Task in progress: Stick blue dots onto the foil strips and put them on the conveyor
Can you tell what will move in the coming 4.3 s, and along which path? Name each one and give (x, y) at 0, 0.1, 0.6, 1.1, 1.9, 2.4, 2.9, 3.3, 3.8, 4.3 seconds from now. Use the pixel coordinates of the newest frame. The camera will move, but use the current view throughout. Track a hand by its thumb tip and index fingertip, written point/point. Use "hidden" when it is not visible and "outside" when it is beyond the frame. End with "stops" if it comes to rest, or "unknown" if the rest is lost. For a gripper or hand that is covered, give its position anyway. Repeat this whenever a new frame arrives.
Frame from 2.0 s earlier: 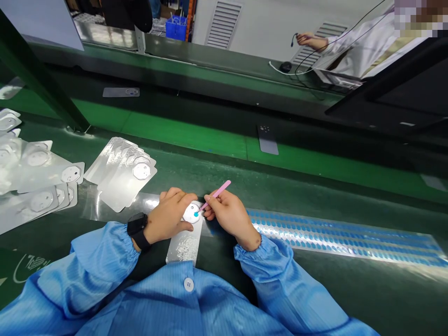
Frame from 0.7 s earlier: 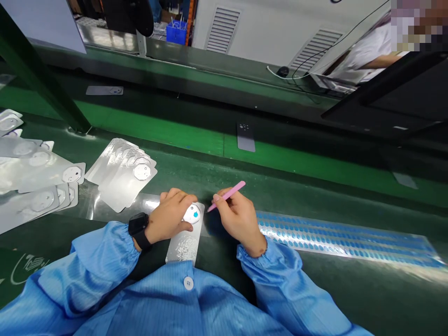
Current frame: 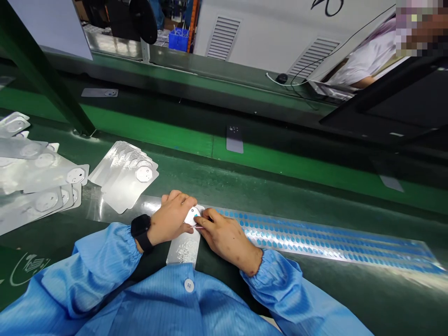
pink tweezers: (201, 227) (202, 223) (206, 185) (213, 132) (188, 138) (253, 193) (229, 194) (232, 195) (235, 196) (220, 198)
silver foil phone-shaped plate: (186, 237) (186, 237) (196, 217) (187, 146) (172, 126) (171, 115) stops
silver foil phone-shaped plate: (234, 139) (234, 139) (234, 139) (214, 131) (178, 217) (192, 227) (194, 236) stops
blue dot sticker: hidden hidden hidden hidden hidden hidden hidden hidden (216, 216) (200, 216)
left hand: (190, 231)/(195, 209) (190, 231)/(194, 209) (192, 210)/(183, 188) (176, 190)/(174, 180) (177, 203)/(170, 170) (190, 218)/(189, 188) (189, 228)/(196, 207) (190, 230)/(196, 213) (191, 231)/(197, 209) (191, 232)/(197, 209)
right hand: (200, 227)/(194, 222) (200, 226)/(194, 220) (196, 193)/(196, 184) (210, 139)/(212, 139) (180, 132)/(183, 143) (246, 187)/(236, 196) (214, 196)/(218, 199) (215, 197)/(220, 201) (220, 196)/(224, 203) (204, 198)/(209, 206)

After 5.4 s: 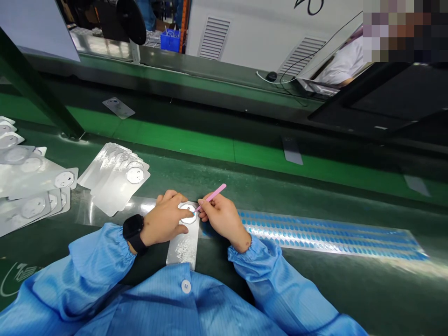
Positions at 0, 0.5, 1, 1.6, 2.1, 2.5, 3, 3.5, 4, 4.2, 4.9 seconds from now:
pink tweezers: (211, 196) (199, 224) (199, 225) (197, 199) (224, 127) (234, 195) (222, 197) (224, 199) (213, 198) stops
silver foil phone-shaped plate: (184, 236) (182, 237) (181, 239) (174, 242) (178, 123) stops
silver foil phone-shaped plate: hidden hidden hidden (126, 188) (127, 184) (119, 179) (182, 227) (181, 235) stops
blue dot sticker: hidden hidden hidden hidden hidden hidden hidden (205, 217) (192, 215) stops
left hand: (185, 230)/(191, 220) (185, 230)/(191, 212) (187, 230)/(191, 209) (189, 218)/(189, 197) (132, 184)/(125, 170) (117, 162)/(108, 139) (181, 212)/(181, 192) (185, 225)/(188, 205) (187, 228)/(189, 206) stops
right hand: (197, 199)/(200, 204) (199, 222)/(192, 216) (200, 224)/(190, 217) (194, 211)/(195, 201) (209, 138)/(212, 141) (223, 194)/(219, 199) (206, 201)/(210, 204) (211, 201)/(215, 208) (197, 199)/(201, 206) stops

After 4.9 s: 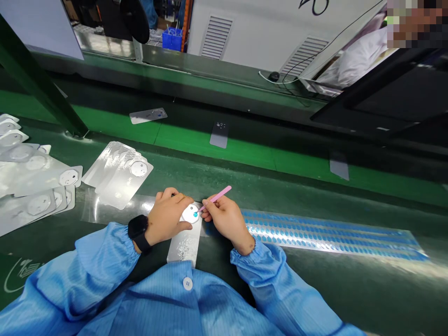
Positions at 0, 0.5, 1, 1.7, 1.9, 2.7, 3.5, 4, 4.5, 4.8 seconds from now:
pink tweezers: (216, 198) (217, 200) (237, 208) (198, 224) (198, 226) (235, 123) (238, 188) (226, 203) (221, 202) (223, 202)
silver foil phone-shaped plate: (186, 235) (186, 236) (187, 236) (186, 236) (185, 236) (215, 144) (213, 125) stops
silver foil phone-shaped plate: (220, 134) (220, 134) (220, 134) (220, 134) (220, 134) (220, 134) (173, 122) (166, 119) (190, 227) (195, 236)
left hand: (190, 227)/(192, 205) (190, 227)/(192, 206) (191, 227)/(192, 206) (192, 225)/(192, 209) (190, 224)/(191, 210) (175, 151)/(174, 143) (174, 137)/(158, 120) (164, 124)/(160, 112) (174, 237)/(180, 228) (180, 224)/(179, 208)
right hand: (201, 199)/(203, 204) (203, 202)/(203, 207) (218, 207)/(215, 210) (201, 223)/(192, 216) (201, 224)/(191, 217) (221, 134)/(223, 135) (229, 186)/(221, 189) (211, 207)/(214, 211) stops

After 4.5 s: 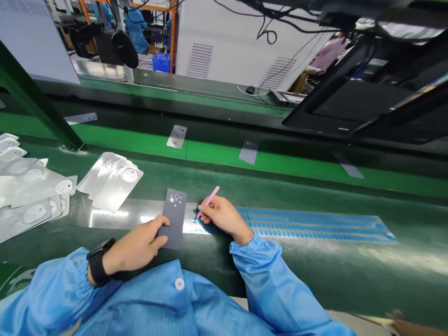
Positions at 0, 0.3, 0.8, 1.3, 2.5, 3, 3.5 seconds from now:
pink tweezers: (208, 202) (208, 201) (197, 190) (214, 182) (194, 193) stops
silver foil phone-shaped plate: (173, 218) (177, 226) (175, 230) (165, 223) (165, 225) stops
blue dot sticker: (195, 221) (195, 221) (181, 208) (194, 197) (178, 211) stops
left hand: (164, 235)/(170, 228) (170, 223)/(169, 209) (177, 230)/(177, 207) (158, 213)/(167, 200) (175, 232)/(177, 209) stops
right hand: (198, 207)/(199, 212) (195, 205)/(201, 212) (183, 192)/(187, 199) (203, 179)/(205, 190) (181, 196)/(185, 203) stops

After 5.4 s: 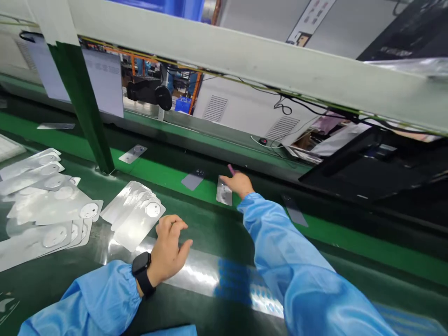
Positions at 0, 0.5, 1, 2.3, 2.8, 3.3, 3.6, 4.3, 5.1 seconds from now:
pink tweezers: (232, 171) (182, 169) (223, 241) (236, 264) (219, 245) (218, 246) (218, 245) (225, 258) (209, 267)
silver foil phone-shaped plate: (225, 190) (211, 188) stops
silver foil phone-shaped plate: (193, 179) (186, 183) (184, 276) (194, 295) (195, 293) (196, 293) (196, 293) (198, 292) (203, 299)
blue dot sticker: hidden hidden hidden (218, 288) (201, 267) stops
left hand: (185, 238)/(186, 228) (179, 229)/(180, 221) (184, 242)/(182, 217) (191, 289)/(199, 257) (192, 291)/(200, 257) (192, 293)/(199, 259) (192, 291)/(199, 263) (191, 289)/(197, 270) (194, 282)/(199, 258)
right hand: (217, 177)/(224, 176) (181, 172)/(185, 171) (212, 255)/(205, 249) (222, 262)/(224, 273) (206, 247)/(208, 256) (205, 248)/(207, 257) (206, 248)/(207, 257) (217, 259)/(211, 262) (205, 270)/(201, 257)

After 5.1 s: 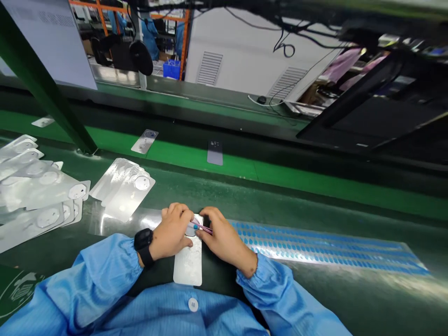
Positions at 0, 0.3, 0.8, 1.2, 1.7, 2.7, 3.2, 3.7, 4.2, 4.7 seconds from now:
pink tweezers: (203, 227) (195, 150) (205, 139) (229, 193) (227, 205) (224, 209) (218, 208) (217, 209) (208, 231) (204, 232)
silver foil phone-shaped plate: (188, 251) (178, 174) (146, 141) stops
silver foil phone-shaped plate: (215, 152) (215, 152) (213, 144) (182, 231) (194, 250) (194, 249) (194, 249) (194, 250) (195, 250) (194, 257)
blue dot sticker: (196, 228) (186, 161) hidden hidden hidden hidden hidden hidden hidden hidden
left hand: (190, 240)/(193, 220) (172, 195)/(169, 187) (165, 188)/(162, 181) (181, 208)/(177, 183) (193, 236)/(200, 216) (195, 240)/(200, 219) (195, 242)/(201, 220) (194, 241)/(200, 228) (195, 239)/(198, 230) (200, 243)/(202, 220)
right hand: (200, 230)/(195, 220) (191, 159)/(190, 155) (206, 149)/(207, 150) (214, 204)/(211, 208) (214, 207)/(218, 210) (211, 209)/(214, 216) (204, 210)/(208, 217) (203, 211)/(208, 217) (212, 230)/(203, 229) (205, 234)/(201, 229)

